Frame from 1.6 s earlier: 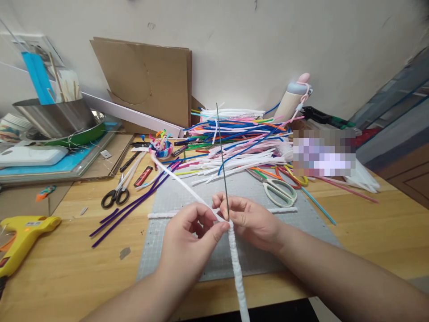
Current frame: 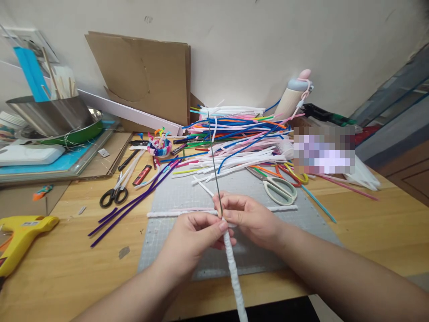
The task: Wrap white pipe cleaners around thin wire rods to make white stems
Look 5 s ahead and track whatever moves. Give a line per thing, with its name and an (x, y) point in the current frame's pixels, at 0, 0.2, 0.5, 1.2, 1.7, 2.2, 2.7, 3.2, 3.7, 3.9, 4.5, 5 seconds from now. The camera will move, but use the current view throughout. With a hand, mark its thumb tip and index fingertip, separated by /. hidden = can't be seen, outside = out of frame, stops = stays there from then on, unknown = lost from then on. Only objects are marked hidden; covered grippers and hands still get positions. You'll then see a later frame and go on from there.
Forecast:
wire rod wrapped with white pipe cleaner: (225, 228) (219, 224) (211, 221) (230, 213) (226, 210) (218, 213) (215, 209) (216, 208) (216, 210) (216, 210) (207, 199) (213, 205)
left hand: (231, 223)/(232, 235) (223, 215)/(224, 224) (211, 204)/(215, 211) (218, 212)/(216, 223) (212, 212)/(212, 217) (216, 215)/(211, 221) (213, 212)/(211, 216) (213, 210)/(216, 208) (211, 211)/(212, 217) (211, 211)/(212, 215) (204, 202)/(207, 202) (208, 205)/(212, 211)
right hand: (224, 211)/(220, 215) (249, 189)/(242, 186) (224, 214)/(215, 206) (222, 212)/(214, 212) (221, 212)/(216, 215) (219, 211)/(224, 214) (223, 212)/(211, 209) (225, 208)/(214, 207) (223, 212)/(216, 215) (222, 210)/(217, 214) (239, 216)/(228, 212) (219, 227)/(214, 225)

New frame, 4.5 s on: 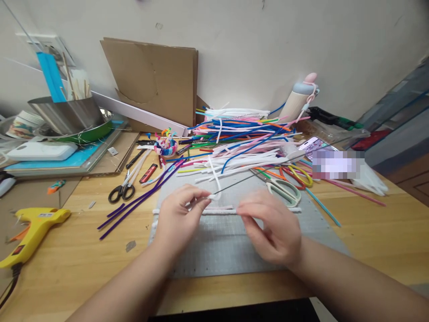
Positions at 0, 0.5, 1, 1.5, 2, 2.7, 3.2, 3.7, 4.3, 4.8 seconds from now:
wire rod wrapped with white pipe cleaner: (212, 197) (217, 203) (213, 202) (221, 205) (221, 207) (220, 213) (221, 217) (220, 218) (219, 216) (217, 210)
left hand: (208, 200)/(212, 199) (213, 203)/(216, 208) (209, 205)/(212, 213) (221, 209)/(221, 216) (218, 209)/(219, 215) (218, 211)/(223, 215) (225, 211)/(215, 211) (228, 209)/(216, 213) (225, 208)/(217, 214) (220, 201)/(213, 204)
right hand: (242, 214)/(232, 209) (223, 224)/(218, 222) (227, 213)/(209, 199) (222, 203)/(210, 202) (221, 204)/(223, 209) (219, 204)/(223, 210) (222, 211)/(222, 213) (221, 209)/(222, 211) (221, 208)/(223, 207) (214, 216)/(221, 214)

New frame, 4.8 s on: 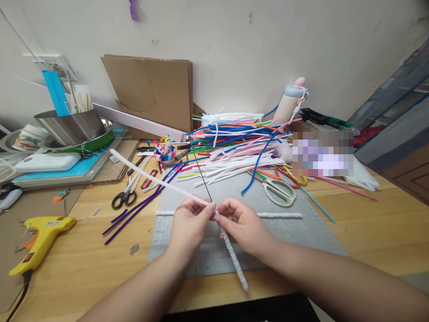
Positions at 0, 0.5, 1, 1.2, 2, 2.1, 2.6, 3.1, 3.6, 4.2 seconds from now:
right hand: (212, 217)/(219, 215) (217, 210)/(223, 216) (221, 211)/(224, 218) (221, 211)/(221, 220) (220, 210)/(222, 218) (221, 211)/(224, 218) (219, 210)/(220, 222) (217, 214)/(221, 224) (220, 207)/(218, 219) (215, 214)/(221, 215)

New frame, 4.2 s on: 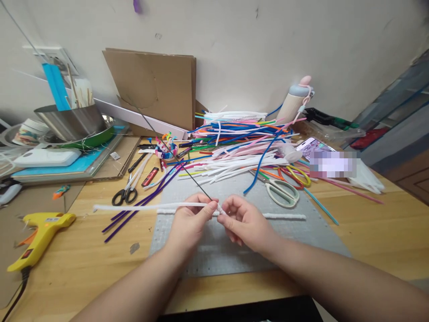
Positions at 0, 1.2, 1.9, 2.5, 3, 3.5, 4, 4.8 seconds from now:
right hand: (218, 214)/(223, 215) (221, 213)/(222, 220) (222, 210)/(225, 219) (218, 215)/(224, 214) (223, 210)/(226, 219) (223, 214)/(224, 225) (223, 211)/(225, 215) (222, 216)/(219, 199)

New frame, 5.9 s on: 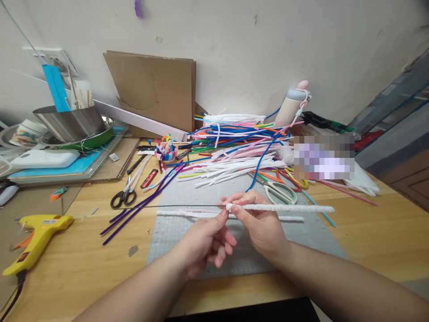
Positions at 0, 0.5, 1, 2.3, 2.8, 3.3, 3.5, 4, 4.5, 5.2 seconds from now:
wire rod wrapped with white pipe cleaner: (231, 207) (234, 206) (235, 190) (222, 214) (221, 215) (222, 216) (221, 217) (221, 216) (221, 216) (211, 204)
left hand: (227, 207)/(235, 244) (223, 221)/(227, 206) (239, 196)/(237, 209) (227, 217)/(217, 227) (228, 218)/(217, 228) (227, 220)/(218, 230) (223, 222)/(217, 234) (224, 219)/(216, 233) (226, 220)/(217, 232) (215, 203)/(210, 216)
right hand: (233, 209)/(238, 208) (234, 207)/(240, 207) (232, 189)/(238, 191) (237, 179)/(237, 186) (230, 189)/(229, 197) (236, 183)/(234, 190) (234, 184)/(233, 191) (233, 185)/(232, 192) (232, 187)/(231, 193) (216, 208)/(221, 212)

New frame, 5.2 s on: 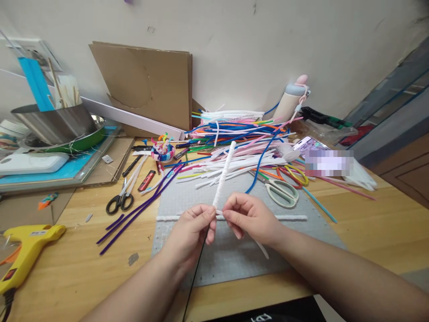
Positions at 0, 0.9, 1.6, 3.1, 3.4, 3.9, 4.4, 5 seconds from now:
wire rod wrapped with white pipe cleaner: (214, 207) (219, 212) (225, 215) (220, 212) (221, 215) (222, 212) (221, 217) (221, 209)
left hand: (219, 207)/(214, 221) (222, 213)/(227, 213) (230, 224)/(227, 213) (225, 214)/(222, 212) (224, 212)/(220, 212) (222, 212)/(224, 207) (221, 218)/(221, 216) (221, 213)/(218, 209)
right hand: (221, 213)/(226, 216) (227, 213)/(229, 202) (231, 217)/(223, 215) (223, 214)/(224, 227) (222, 220)/(225, 220) (227, 215)/(229, 221) (223, 220)/(225, 228) (230, 214)/(229, 218)

